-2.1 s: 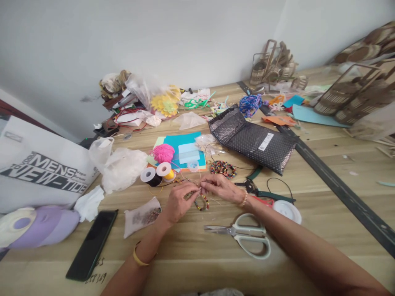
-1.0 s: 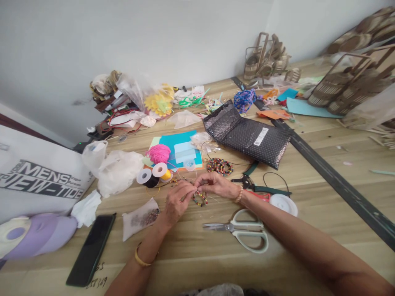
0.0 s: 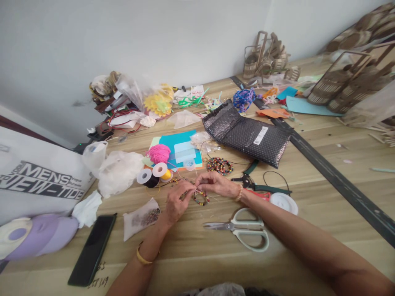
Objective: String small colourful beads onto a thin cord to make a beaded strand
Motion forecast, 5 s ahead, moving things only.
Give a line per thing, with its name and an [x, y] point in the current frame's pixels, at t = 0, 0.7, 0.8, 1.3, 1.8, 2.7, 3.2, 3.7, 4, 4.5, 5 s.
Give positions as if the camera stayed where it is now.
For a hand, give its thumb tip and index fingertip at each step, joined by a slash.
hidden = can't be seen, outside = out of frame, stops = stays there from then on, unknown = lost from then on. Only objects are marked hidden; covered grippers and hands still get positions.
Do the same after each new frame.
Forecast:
colourful beaded strand on thin cord: [200, 197] [199, 196] [200, 196] [201, 195] [198, 191] [195, 192] [193, 192] [193, 194] [193, 192] [190, 194] [192, 198]
left hand: [194, 190]/[197, 192] [194, 188]/[195, 191] [194, 188]/[195, 191] [195, 189]/[195, 192] [194, 191]/[194, 194] [192, 186]/[191, 187] [191, 185]/[190, 183] [190, 184]/[189, 181] [189, 183]/[188, 181] [190, 185]/[191, 183] [196, 189]/[195, 186]
right hand: [196, 189]/[197, 190] [196, 189]/[198, 191] [195, 189]/[197, 190] [198, 188]/[200, 188] [201, 186]/[201, 184] [203, 177]/[200, 177] [201, 185]/[191, 175] [195, 189]/[192, 190] [195, 188]/[197, 193] [197, 181]/[199, 187] [195, 184]/[202, 192]

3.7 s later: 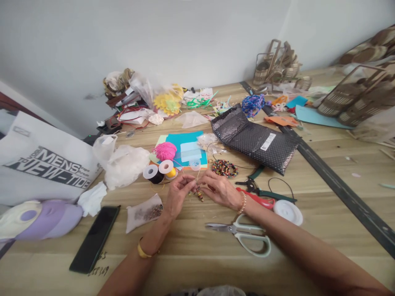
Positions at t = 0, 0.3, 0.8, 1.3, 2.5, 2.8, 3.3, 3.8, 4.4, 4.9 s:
colourful beaded strand on thin cord: [198, 192] [198, 191] [196, 192] [197, 197] [199, 192] [203, 193] [200, 192] [194, 197] [196, 201] [197, 200]
left hand: [196, 182]/[195, 180] [195, 181]/[194, 180] [197, 183]/[197, 182] [201, 188]/[201, 185] [196, 189]/[199, 184] [202, 191]/[203, 190] [202, 188]/[202, 189] [200, 188]/[199, 189] [203, 194]/[202, 196] [205, 191]/[203, 193]
right hand: [201, 188]/[197, 189] [201, 187]/[201, 192] [204, 180]/[205, 186] [201, 183]/[207, 191] [202, 186]/[205, 189] [205, 182]/[206, 185] [206, 179]/[207, 182] [205, 176]/[207, 181] [203, 183]/[205, 188] [204, 180]/[206, 184]

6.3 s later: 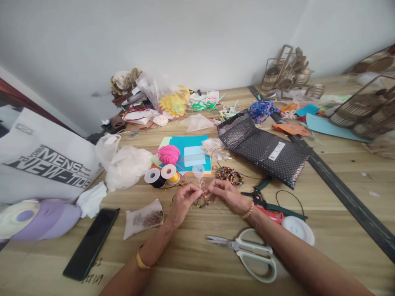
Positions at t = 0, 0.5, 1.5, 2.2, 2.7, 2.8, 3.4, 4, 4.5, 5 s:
colourful beaded strand on thin cord: [201, 200] [203, 198] [206, 201] [207, 200] [210, 198] [210, 198] [211, 200] [204, 197] [200, 197] [200, 200]
right hand: [207, 189]/[210, 194] [212, 187]/[213, 193] [209, 190]/[212, 197] [209, 191]/[210, 197] [209, 185]/[211, 191] [209, 184]/[211, 191] [204, 193]/[208, 198] [207, 189]/[207, 190] [204, 198]/[202, 199] [204, 198]/[204, 203]

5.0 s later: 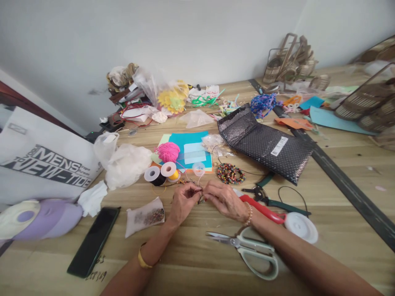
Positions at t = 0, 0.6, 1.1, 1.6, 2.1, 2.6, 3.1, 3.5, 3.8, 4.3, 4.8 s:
left hand: [204, 192]/[201, 193] [204, 192]/[204, 190] [203, 192]/[202, 192] [204, 195]/[204, 196] [207, 197]/[207, 191] [205, 194]/[205, 197] [205, 195]/[204, 198] [206, 200]/[208, 202] [204, 197]/[205, 201] [202, 190]/[201, 195] [208, 194]/[203, 199]
right hand: [205, 195]/[205, 201] [207, 191]/[206, 196] [204, 199]/[213, 205] [205, 198]/[213, 204] [208, 184]/[212, 193] [207, 185]/[209, 194] [207, 192]/[208, 195] [207, 197]/[203, 197] [208, 194]/[201, 191] [212, 186]/[208, 188] [209, 195]/[201, 188]

